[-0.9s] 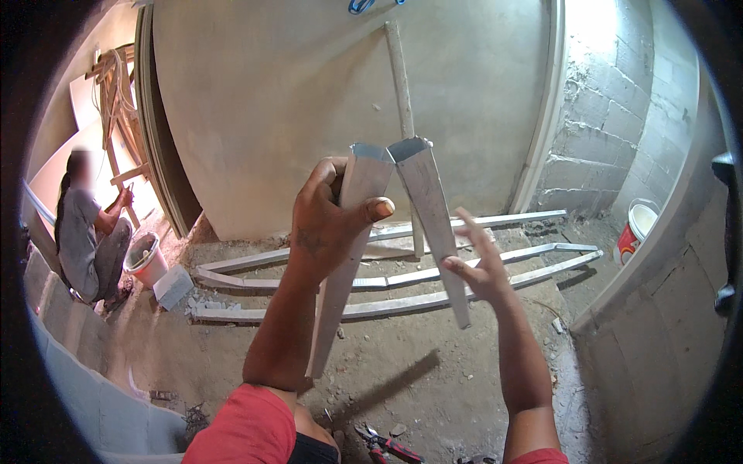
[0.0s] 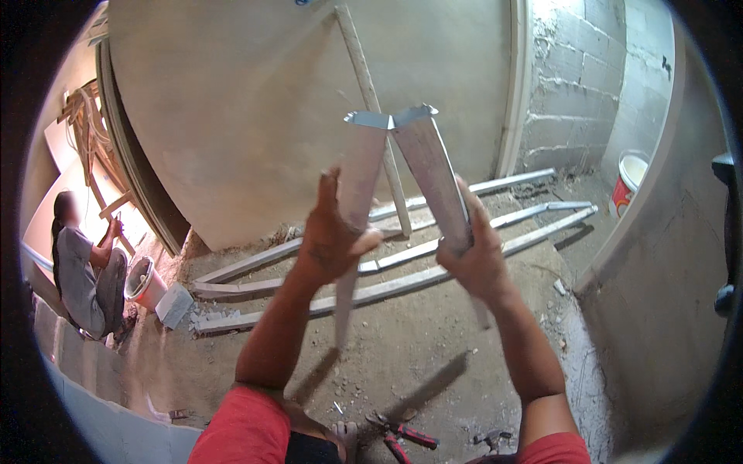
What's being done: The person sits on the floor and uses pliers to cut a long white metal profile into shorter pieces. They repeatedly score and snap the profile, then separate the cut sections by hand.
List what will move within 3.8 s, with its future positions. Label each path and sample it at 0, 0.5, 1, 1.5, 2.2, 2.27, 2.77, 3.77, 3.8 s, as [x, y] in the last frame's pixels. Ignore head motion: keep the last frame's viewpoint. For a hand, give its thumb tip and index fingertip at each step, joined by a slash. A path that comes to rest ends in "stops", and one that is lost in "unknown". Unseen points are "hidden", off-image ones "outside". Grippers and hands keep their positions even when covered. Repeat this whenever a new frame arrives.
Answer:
folded white metal profile: [389, 130] [398, 179] [410, 200] [441, 159] [445, 159] [434, 152] [415, 210] [449, 202] [453, 195]
left hand: [386, 240]/[340, 170] [314, 222]/[325, 173] [334, 239]/[351, 181] [411, 257]/[397, 179] [394, 257]/[380, 167] [391, 260]/[373, 176] [338, 242]/[351, 194] [410, 266]/[396, 201] [418, 268]/[403, 201]
right hand: [442, 242]/[459, 181] [497, 237]/[484, 185] [511, 250]/[489, 200] [424, 272]/[447, 223] [448, 265]/[469, 219] [433, 274]/[457, 221] [505, 241]/[498, 213] [420, 276]/[441, 232] [411, 279]/[433, 230]

